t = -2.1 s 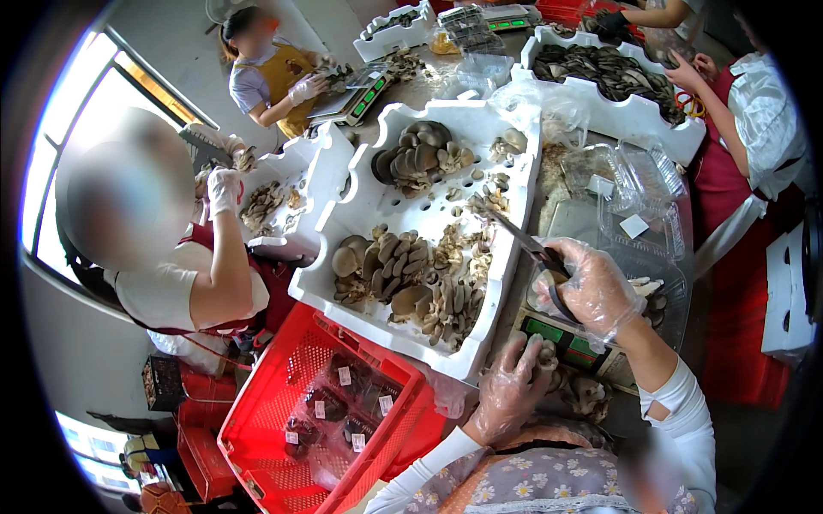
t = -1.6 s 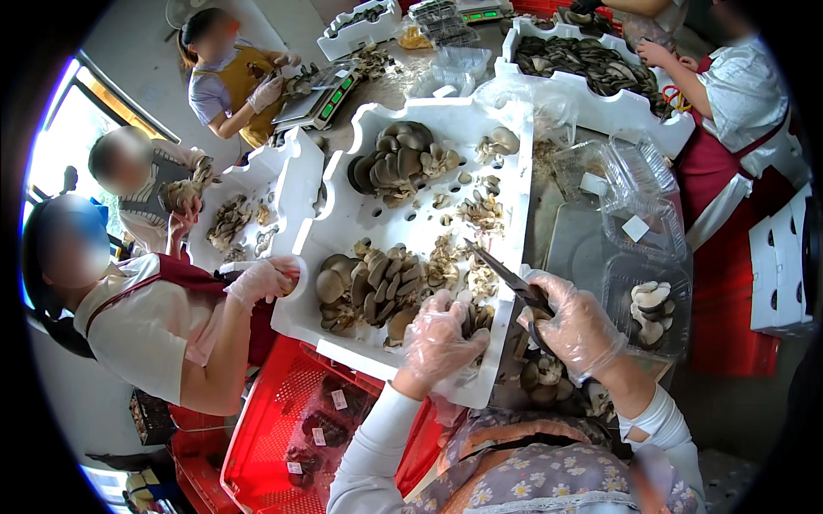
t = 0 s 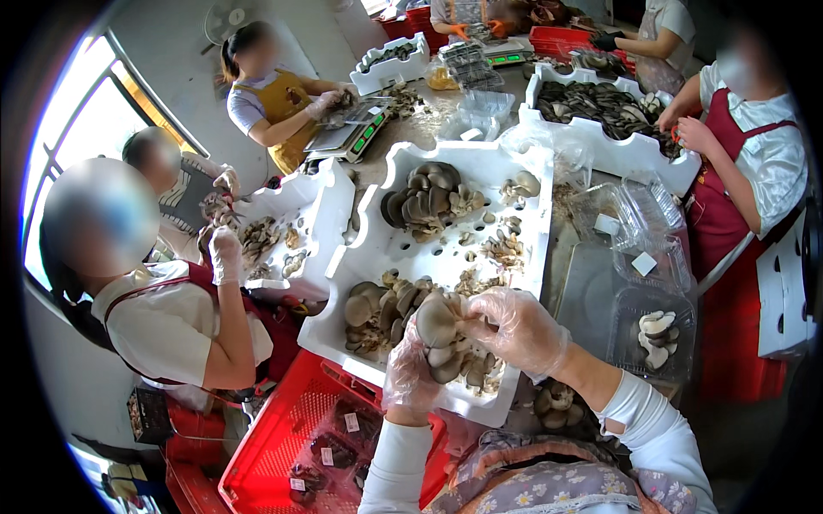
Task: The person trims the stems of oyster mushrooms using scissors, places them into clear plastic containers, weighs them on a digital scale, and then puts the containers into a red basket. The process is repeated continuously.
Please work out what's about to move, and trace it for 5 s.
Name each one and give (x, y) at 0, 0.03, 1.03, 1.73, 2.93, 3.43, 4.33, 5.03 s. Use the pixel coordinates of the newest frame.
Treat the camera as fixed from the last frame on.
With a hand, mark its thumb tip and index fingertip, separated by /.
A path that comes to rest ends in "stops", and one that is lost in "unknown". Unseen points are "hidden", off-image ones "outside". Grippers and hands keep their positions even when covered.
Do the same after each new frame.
large oyster mushroom cluster: (441, 334) (439, 335) (431, 339) (430, 341) (417, 350) (418, 359) (576, 333) (636, 322)
small pale oyster mushroom cluster: (657, 338) (657, 338) (657, 338) (657, 338) (657, 338) (657, 338) (657, 338) (677, 324)
left hand: (417, 329)/(434, 310) (416, 330)/(434, 312) (412, 337)/(423, 317) (405, 339)/(417, 317) (394, 349)/(406, 330) (382, 351)/(403, 320) (545, 308)/(563, 303) (614, 300)/(607, 285)
right hand: (466, 330)/(471, 317) (466, 329)/(471, 318) (460, 330)/(465, 323) (471, 314)/(475, 313) (468, 317)/(475, 315) (451, 347)/(448, 339) (682, 339)/(662, 305) (673, 328)/(670, 317)

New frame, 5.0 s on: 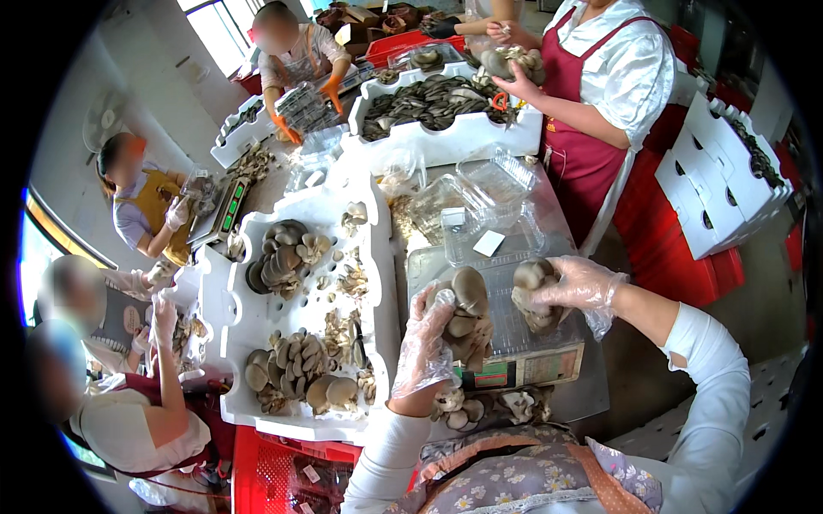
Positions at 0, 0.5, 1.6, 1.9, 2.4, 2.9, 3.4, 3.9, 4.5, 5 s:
large oyster mushroom cluster: (465, 315) (501, 313) (468, 318) stops
small pale oyster mushroom cluster: (536, 293) (538, 305) (512, 313) stops
small white-stemmed oyster mushroom cluster: (457, 407) (457, 407) (457, 407) (457, 407) (455, 397) (438, 408) (447, 345) (505, 339) (484, 357) (484, 357)
left hand: (440, 300)/(440, 285) (495, 308)/(474, 287) (360, 336)/(356, 324) (359, 382)/(346, 365) (467, 409)/(435, 381) (442, 420)/(415, 390) (460, 360)/(425, 314) (516, 361)/(510, 312) (373, 352)/(362, 323) (392, 352)/(382, 326)
right hand: (528, 301)/(528, 288) (539, 302)/(541, 303) (590, 311)/(582, 295) (586, 322)/(579, 312) (578, 331)/(572, 322) (583, 331)/(577, 323) (589, 328)/(582, 318) (551, 358)/(559, 321) (552, 353)/(560, 325) (456, 460)/(465, 390)

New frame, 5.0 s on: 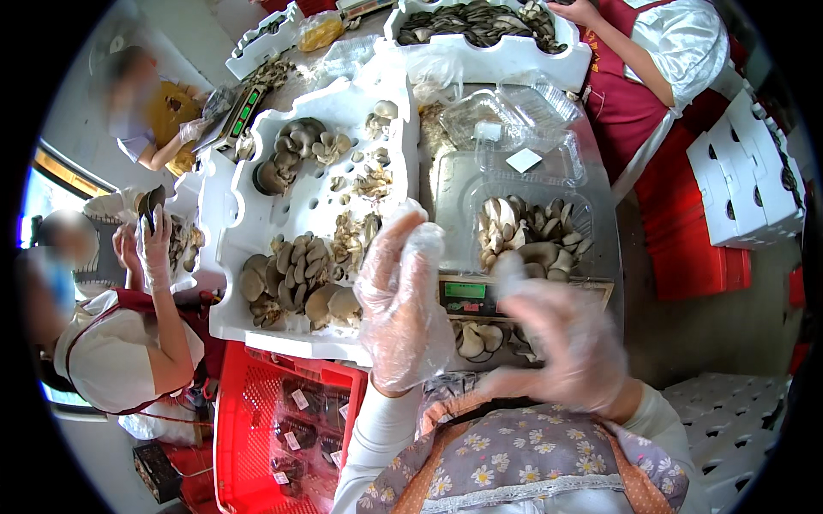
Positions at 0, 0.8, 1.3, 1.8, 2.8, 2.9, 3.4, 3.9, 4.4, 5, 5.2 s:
small pale oyster mushroom cluster: (557, 226) (557, 226) (557, 226) (557, 226) (557, 226) (557, 226) (557, 226) (557, 226) (557, 226) (569, 243) (568, 234)
small white-stemmed oyster mushroom cluster: (538, 258) (532, 261) (607, 244) (597, 243) (531, 257) (525, 260) (533, 257) (535, 256) hidden hidden hidden
left hand: (426, 244)/(415, 215) (461, 255)/(438, 214) (543, 255)/(546, 205) (520, 238)/(515, 209) (504, 230)/(506, 206) (504, 230)/(507, 207) (521, 239)/(510, 196) (513, 288)/(468, 211) (510, 287)/(469, 233) (480, 273)/(481, 287) (482, 269)/(485, 286)
right hand: (486, 390)/(512, 299) (528, 302)/(529, 242) (625, 247)/(625, 218) (638, 226)/(589, 218) (552, 293)/(546, 247) (538, 298)/(535, 255) (526, 303)/(535, 235) (569, 155)/(565, 156) (580, 278)/(560, 263) (595, 294)/(588, 288) (594, 279)/(593, 282)

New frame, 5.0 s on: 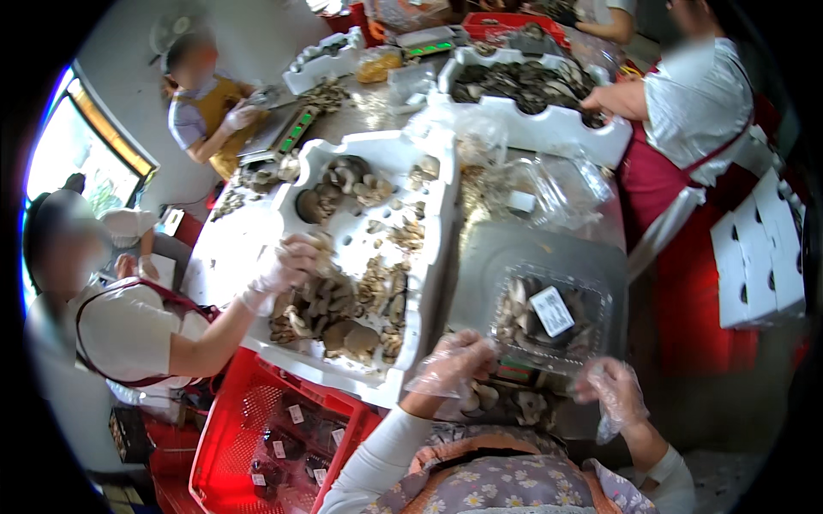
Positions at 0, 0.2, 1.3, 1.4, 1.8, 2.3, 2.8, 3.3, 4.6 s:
large oyster mushroom cluster: (518, 312) (513, 308) (521, 297) (519, 289) (525, 284) (533, 286) (525, 297) (521, 294) (529, 325)
clear labelled clamshell container: (545, 320) (546, 312) (527, 322) (524, 318) (530, 318) (547, 311) (547, 311) (543, 306) (553, 337)
empty clear clamshell container: (547, 193) (547, 193) (547, 193) (547, 193) (552, 199) (535, 150) (525, 168) (504, 164) (504, 164)
left hand: (490, 340)/(489, 352) (492, 337)/(493, 352) (525, 385)/(528, 394) (505, 383)/(506, 388) (477, 360)/(475, 359) (517, 374)/(511, 375) (529, 372)/(527, 374) (455, 320)/(428, 302) (490, 297)/(476, 317)
right hand: (592, 374)/(586, 367) (594, 360)/(593, 362) (575, 277)/(579, 290) (577, 239)/(580, 254) (607, 209)/(607, 210) (563, 208)/(559, 202) (536, 225)/(539, 223) (551, 194)/(556, 190) (571, 275)/(575, 275)

